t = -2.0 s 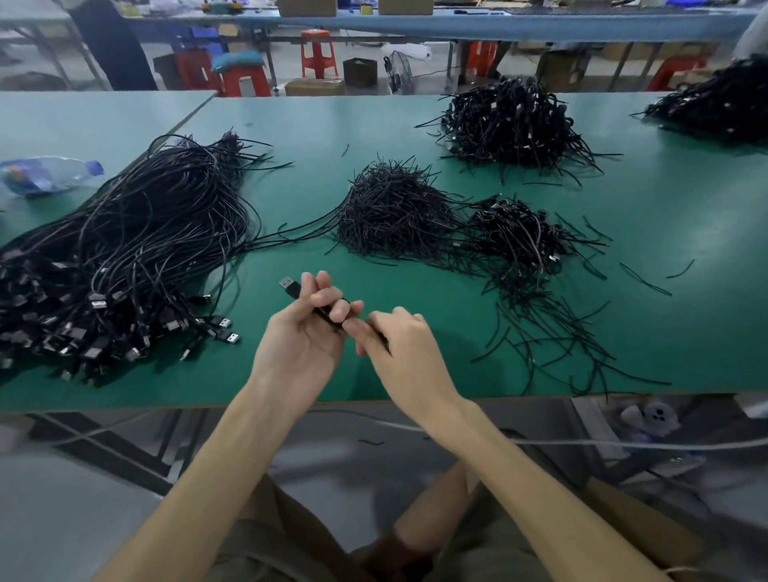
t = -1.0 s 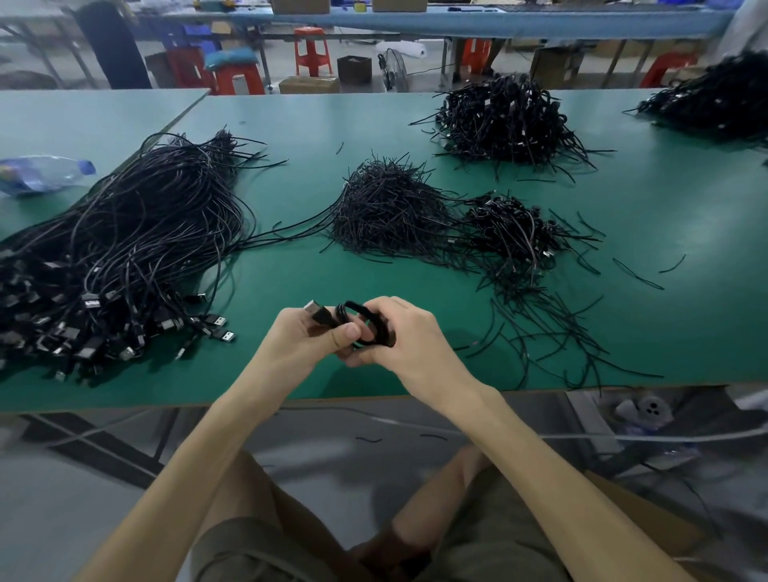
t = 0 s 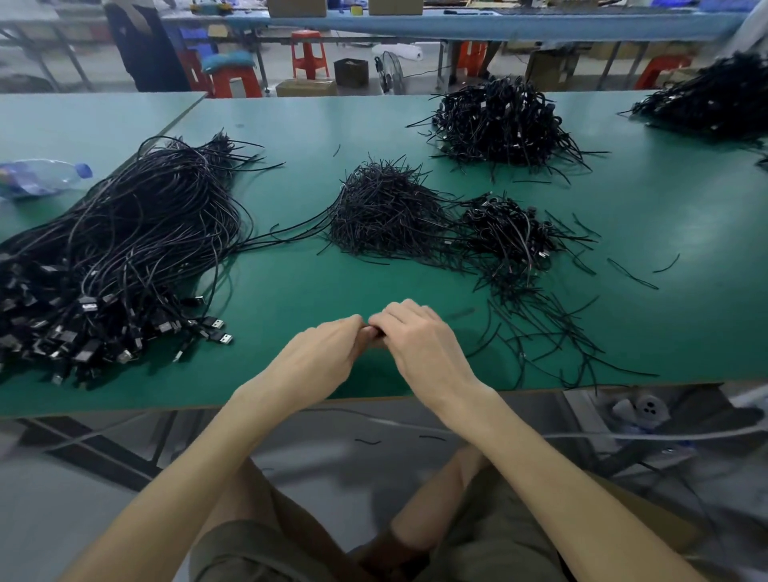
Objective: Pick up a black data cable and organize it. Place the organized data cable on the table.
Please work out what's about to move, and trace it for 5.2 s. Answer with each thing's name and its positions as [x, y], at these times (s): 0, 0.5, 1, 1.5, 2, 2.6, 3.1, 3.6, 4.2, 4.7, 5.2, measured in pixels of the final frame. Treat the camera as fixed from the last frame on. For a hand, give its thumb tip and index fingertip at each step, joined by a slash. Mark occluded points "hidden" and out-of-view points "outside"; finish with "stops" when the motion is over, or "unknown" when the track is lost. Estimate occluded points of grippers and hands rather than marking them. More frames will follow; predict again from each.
black USB data cable: [373, 332] [331, 292] [332, 293] [350, 302] [344, 304] [338, 315] [340, 317] [336, 311] [333, 311] [342, 312] [338, 325]
black twist tie: hidden hidden [450, 313] [363, 312] [338, 317] hidden hidden hidden hidden hidden hidden
left hand: [370, 326]/[349, 347] [322, 294]/[333, 321] [324, 296]/[333, 325] [340, 302]/[340, 332] [331, 303]/[336, 332] [327, 308]/[356, 317] [326, 307]/[323, 341] [322, 302]/[323, 340] [316, 301]/[313, 339] [323, 302]/[315, 339] [314, 313]/[337, 300]
right hand: [385, 337]/[374, 323] [473, 317]/[492, 311] [482, 321]/[465, 305] [357, 313]/[369, 307] [337, 322]/[354, 302] [324, 330]/[327, 308] [338, 332]/[343, 334] [348, 327]/[336, 333] [333, 329]/[328, 335] [344, 334]/[346, 347] [352, 328]/[356, 337]

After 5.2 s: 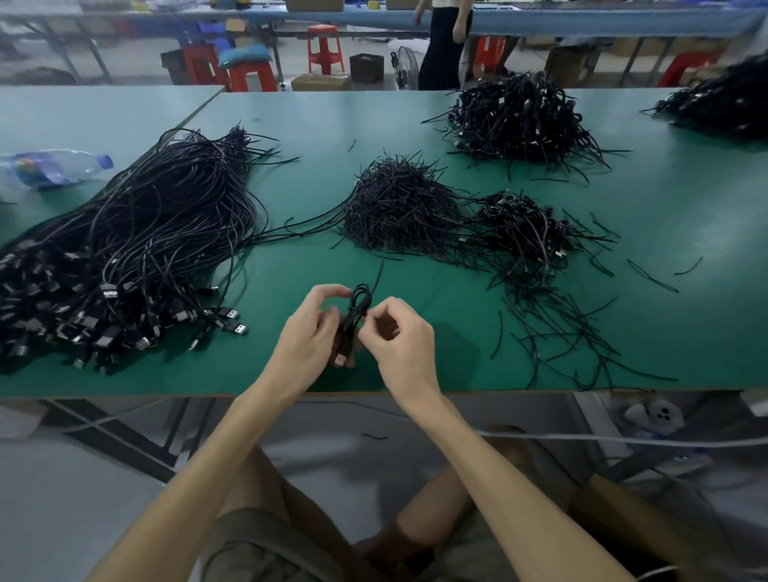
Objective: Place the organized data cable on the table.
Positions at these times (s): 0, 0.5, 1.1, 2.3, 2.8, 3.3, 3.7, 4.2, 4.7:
black USB data cable: [354, 318] [370, 331] [390, 313] [394, 290] [389, 309] [544, 171] [599, 230] stops
black USB data cable: hidden hidden hidden hidden hidden hidden [234, 269] [339, 253] [359, 285]
left hand: [330, 306]/[353, 293] [359, 329]/[372, 306] [371, 313]/[400, 293] [393, 295]/[371, 301] [391, 281]/[387, 293] [242, 322]/[261, 303] [240, 321]/[241, 313] [397, 281]/[385, 279] [361, 257]/[381, 284]
right hand: [367, 321]/[371, 331] [380, 329]/[385, 335] [399, 326]/[405, 327] [397, 315]/[410, 326] [400, 297]/[389, 306] [505, 187]/[537, 182] [467, 255]/[473, 226] [371, 338]/[369, 322] [367, 313]/[369, 349]

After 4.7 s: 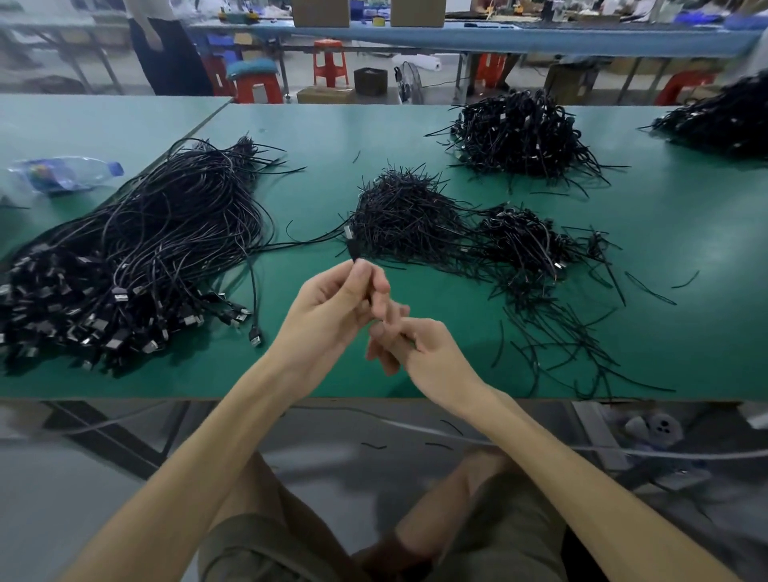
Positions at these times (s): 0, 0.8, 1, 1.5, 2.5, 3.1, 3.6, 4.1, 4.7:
black USB data cable: [366, 294] [374, 324] [365, 313] [368, 328] [357, 312] [346, 320] [373, 306] [386, 326] [364, 333]
left hand: [369, 268]/[388, 293] [369, 305]/[403, 317] [358, 286]/[405, 295] [362, 325]/[378, 347] [363, 312]/[377, 337] [323, 287]/[339, 308] [373, 297]/[380, 327] [379, 323]/[375, 329] [362, 330]/[351, 327]
right hand: [373, 321]/[374, 356] [393, 295]/[393, 337] [367, 324]/[375, 352] [379, 299]/[402, 341] [378, 300]/[376, 318] [341, 344]/[367, 344] [369, 334]/[371, 320] [379, 344]/[379, 321] [390, 341]/[387, 341]

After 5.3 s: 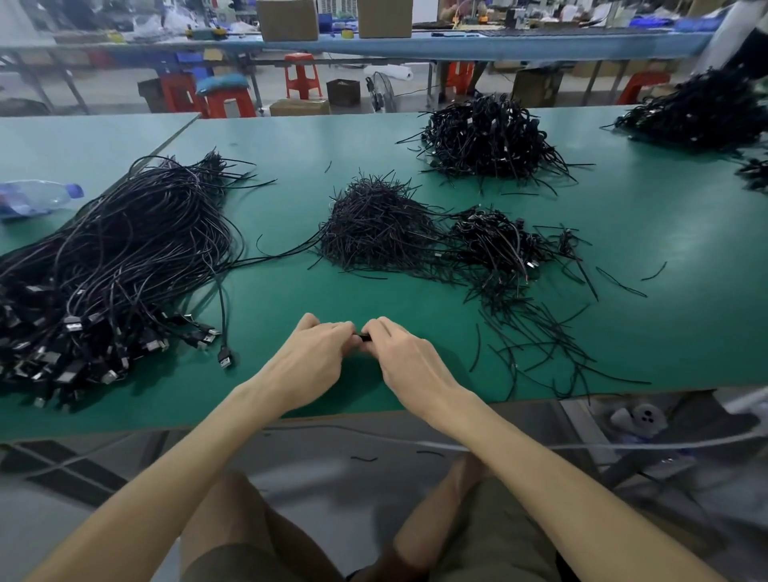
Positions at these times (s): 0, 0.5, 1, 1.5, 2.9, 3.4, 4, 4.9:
black USB data cable: [362, 337] [352, 315] [345, 307] [339, 303] [352, 323] [351, 331] [356, 320] [357, 323]
black twist tie: hidden hidden [448, 314] [358, 309] [342, 324] hidden hidden hidden
left hand: [342, 332]/[337, 352] [338, 316]/[333, 338] [329, 308]/[326, 334] [327, 303]/[327, 331] [342, 312]/[349, 338] [339, 321]/[331, 349] [339, 308]/[326, 339] [342, 313]/[334, 342]
right hand: [370, 342]/[369, 341] [459, 317]/[489, 311] [441, 314]/[446, 319] [370, 310]/[371, 312] [331, 337]/[340, 304] [333, 350]/[335, 305] [348, 333]/[347, 325] [349, 336]/[355, 344]

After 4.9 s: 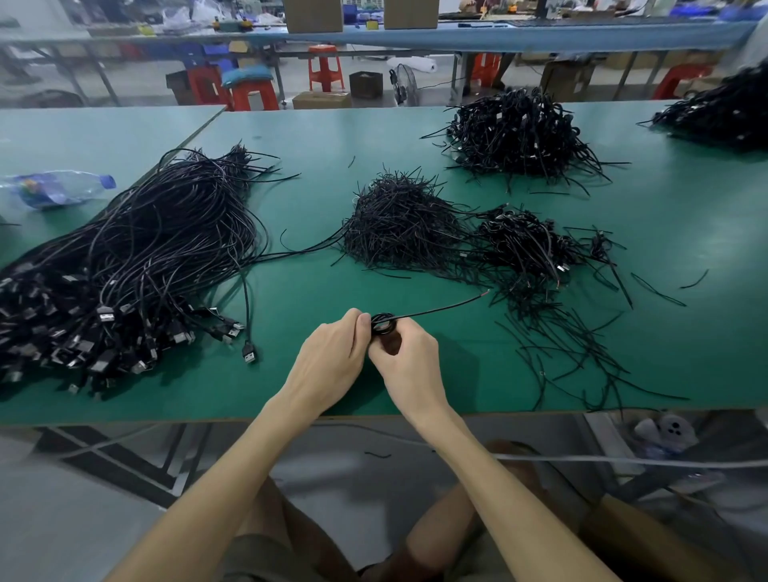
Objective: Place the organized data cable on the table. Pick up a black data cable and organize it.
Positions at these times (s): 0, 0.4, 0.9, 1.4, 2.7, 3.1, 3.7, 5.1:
black USB data cable: [380, 324] [365, 328] [366, 335] [380, 318] [367, 330] [365, 341] [374, 313] hidden
black USB data cable: [245, 282] [245, 282] [245, 282] [245, 282] [245, 282] [245, 282] [245, 282] [251, 265]
left hand: [366, 313]/[356, 342] [351, 321]/[357, 314] [352, 343]/[378, 319] [380, 312]/[360, 309] [347, 323]/[372, 306] [353, 334]/[380, 320] [381, 306]/[366, 297] [294, 325]/[295, 328]
right hand: [372, 337]/[377, 345] [371, 335]/[372, 341] [373, 334]/[369, 338] [369, 333]/[370, 344] [371, 336]/[371, 340] [369, 338]/[367, 338] [376, 328]/[376, 337] [435, 301]/[432, 261]

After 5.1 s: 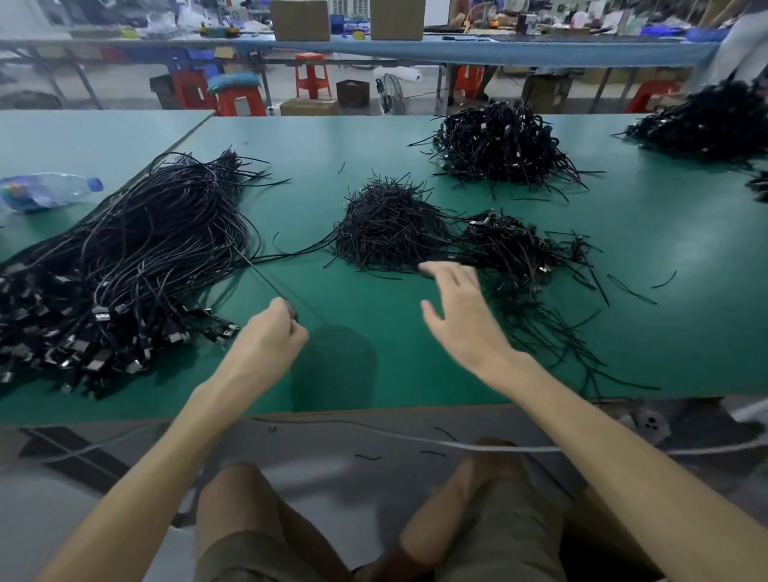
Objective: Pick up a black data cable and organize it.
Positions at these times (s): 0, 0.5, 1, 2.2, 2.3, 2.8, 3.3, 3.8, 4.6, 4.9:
black USB data cable: [250, 265] [295, 291] [360, 321] [353, 337] [342, 345] [359, 343] [359, 340] [338, 331] [350, 345] [349, 347]
left hand: [291, 324]/[291, 327] [408, 334]/[409, 328] [348, 277]/[378, 321] [343, 296]/[392, 300] [314, 276]/[330, 289] [364, 326]/[389, 338] [376, 347]/[375, 376] [317, 297]/[343, 293] [340, 315]/[353, 328] [342, 316]/[354, 342]
right hand: [426, 300]/[422, 261] [386, 335]/[371, 327] [358, 358]/[347, 348] [363, 347]/[377, 390] [360, 362]/[379, 401] [368, 314]/[382, 361] [370, 311]/[389, 341] [353, 343]/[371, 376] [348, 359]/[358, 348] [351, 364]/[354, 339]

